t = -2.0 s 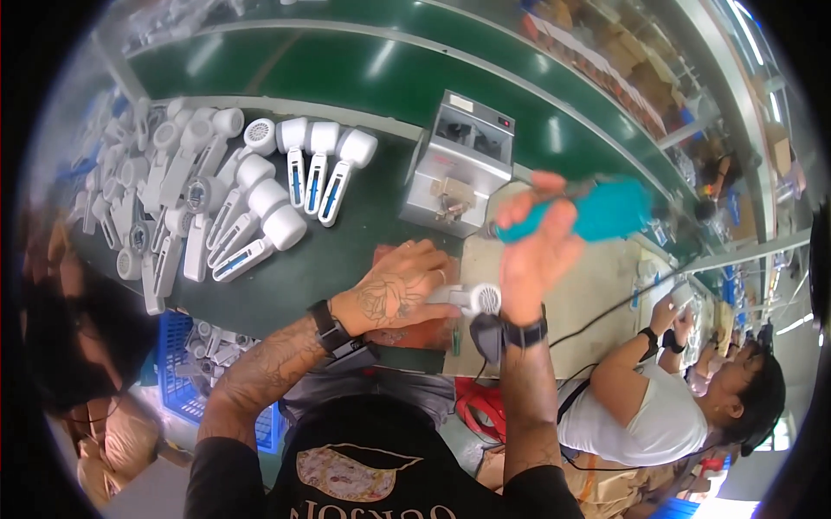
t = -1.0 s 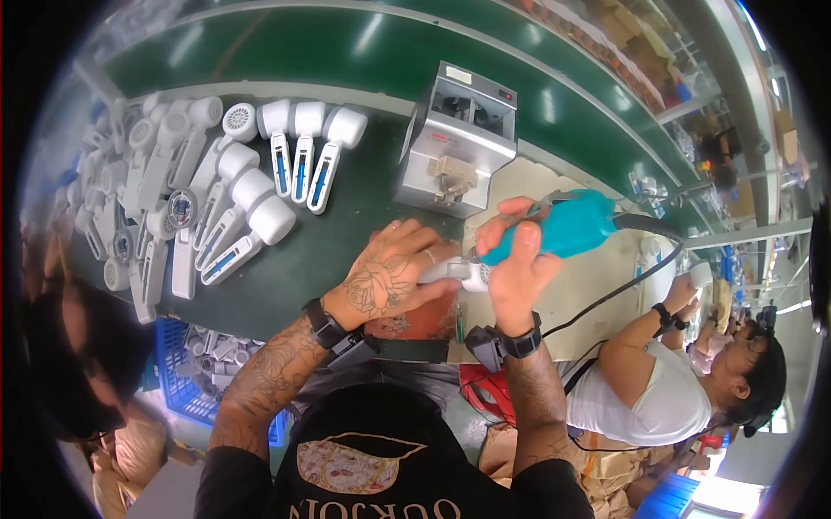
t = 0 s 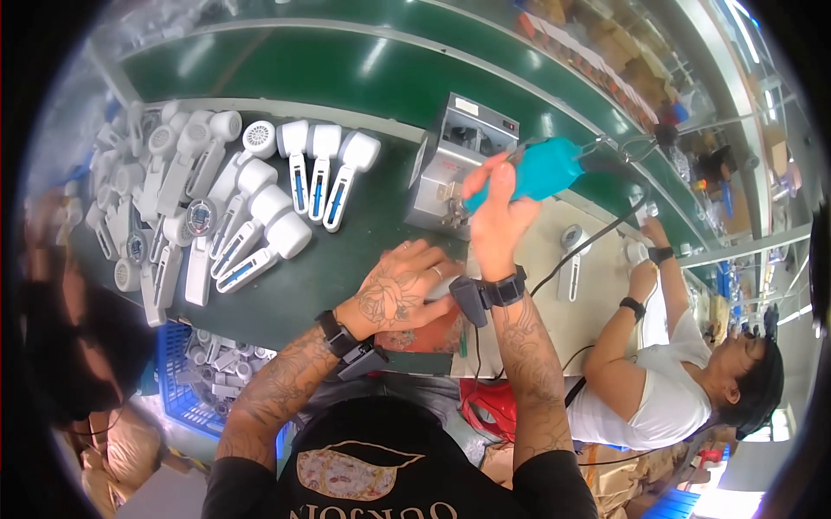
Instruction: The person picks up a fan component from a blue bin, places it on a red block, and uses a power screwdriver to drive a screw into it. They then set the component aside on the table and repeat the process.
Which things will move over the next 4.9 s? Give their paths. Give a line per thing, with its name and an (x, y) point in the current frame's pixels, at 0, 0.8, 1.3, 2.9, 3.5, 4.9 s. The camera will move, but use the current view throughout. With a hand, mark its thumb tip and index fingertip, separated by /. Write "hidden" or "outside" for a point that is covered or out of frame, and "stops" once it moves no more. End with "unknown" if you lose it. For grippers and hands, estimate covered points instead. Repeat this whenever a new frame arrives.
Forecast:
teal power screwdriver: (530, 175) (555, 276) (545, 276) (546, 356) (556, 397) (522, 187)
white handheld fan: (444, 285) (451, 285) (449, 285) (165, 142) hidden hidden
white handheld fan: (571, 259) (571, 259) (571, 259) (571, 259) (576, 254) (451, 286)
left hand: (446, 298)/(457, 271) (447, 291)/(457, 268) (446, 291)/(460, 264) (182, 134)/(176, 112) (575, 269)/(560, 243) (451, 299)/(455, 267)
right hand: (505, 162)/(490, 162) (529, 274)/(507, 256) (517, 275)/(499, 265) (529, 369)/(507, 335) (536, 412)/(519, 373) (500, 183)/(483, 182)

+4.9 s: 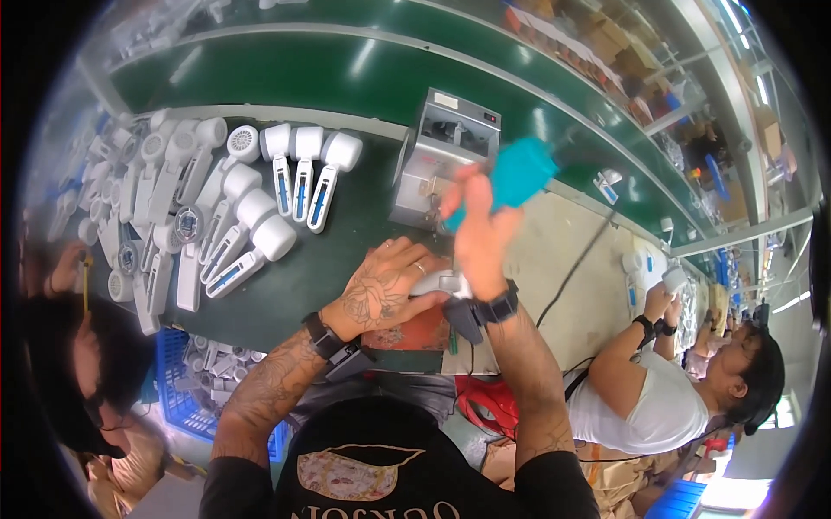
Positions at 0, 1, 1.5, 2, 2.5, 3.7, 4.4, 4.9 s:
teal power screwdriver: (509, 180) (529, 236) (511, 174) (549, 261) (534, 270) (566, 359) (541, 382) (561, 342)
white handheld fan: (439, 284) (443, 284) (436, 282) (439, 280) (441, 282) (81, 218) hidden hidden
white handheld fan: hidden (555, 233) (555, 233) (555, 233) (555, 233) (555, 233) (571, 254) (517, 290)
left hand: (441, 297)/(445, 265) (445, 297)/(444, 268) (435, 295)/(444, 269) (437, 286)/(446, 265) (438, 291)/(447, 265) (96, 224)/(78, 226) (574, 270)/(556, 248) (488, 297)/(490, 280)
right hand: (486, 177)/(469, 177) (505, 231)/(485, 232) (482, 164)/(470, 162) (525, 256)/(502, 240) (503, 267)/(488, 263) (542, 355)/(530, 340) (503, 389)/(505, 355) (535, 341)/(527, 318)

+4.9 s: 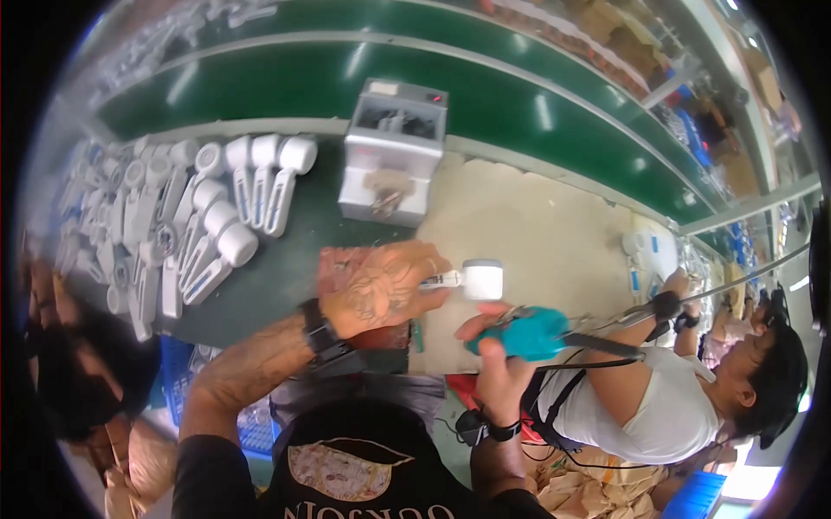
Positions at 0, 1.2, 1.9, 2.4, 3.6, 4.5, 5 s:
teal power screwdriver: (522, 336) (475, 277) (499, 227) (431, 144) (468, 221) (478, 158) (448, 142)
white handheld fan: (457, 279) (382, 300) (385, 303) (364, 283) (379, 279) (398, 290) (385, 282)
left hand: (444, 290)/(445, 271) (391, 312)/(388, 287) (388, 302)/(395, 279) (387, 294)/(397, 264) (391, 293)/(395, 266) (393, 302)/(395, 274) (386, 296)/(393, 265)
right hand: (485, 337)/(483, 310) (436, 286)/(427, 244) (473, 224)/(442, 196) (394, 138)/(390, 147) (431, 215)/(418, 230) (439, 145)/(419, 155) (408, 131)/(399, 137)

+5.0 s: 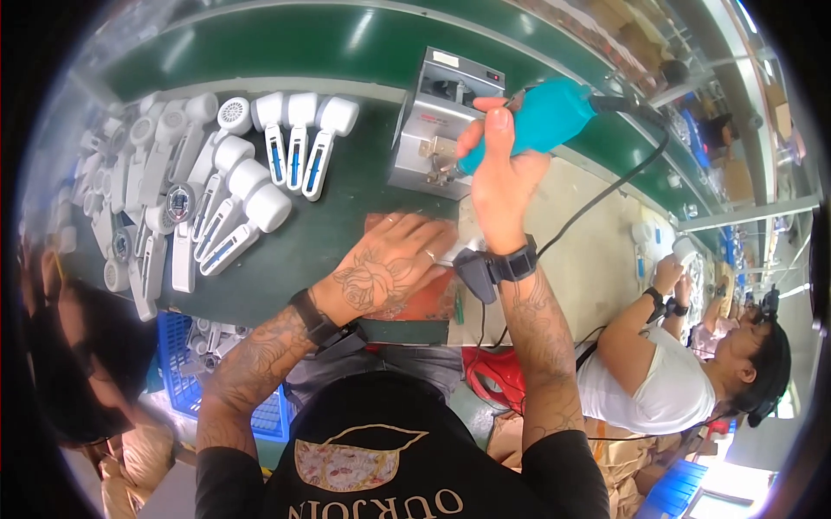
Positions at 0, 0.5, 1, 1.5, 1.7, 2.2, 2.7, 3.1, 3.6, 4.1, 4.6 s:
teal power screwdriver: (535, 125) (518, 131) (559, 235) (546, 231) (527, 214) (581, 355) (562, 327) (543, 327) (549, 341) (563, 284) (582, 256)
white handheld fan: (457, 252) (442, 258) (445, 261) (444, 257) (428, 252) (233, 216) (75, 217) hidden hidden hidden hidden
white handheld fan: hidden hidden hidden (579, 230) (579, 230) (579, 230) (579, 230) (579, 230) (568, 211) (472, 259) (457, 265)
left hand: (437, 267)/(447, 236) (433, 267)/(442, 243) (434, 269)/(443, 244) (435, 265)/(452, 232) (432, 264)/(445, 229) (239, 247)/(215, 221) (87, 237)/(85, 229) (535, 210)/(532, 190) (566, 225)/(551, 209) (451, 273)/(461, 249) (451, 278)/(456, 250)
right hand: (502, 107)/(481, 111) (489, 126)/(467, 136) (528, 233)/(500, 212) (511, 231)/(490, 235) (492, 217)/(472, 231) (589, 363)/(548, 329) (520, 318)/(518, 304) (518, 341)/(508, 307) (517, 347)/(522, 320) (536, 287)/(529, 263) (570, 272)/(525, 224)

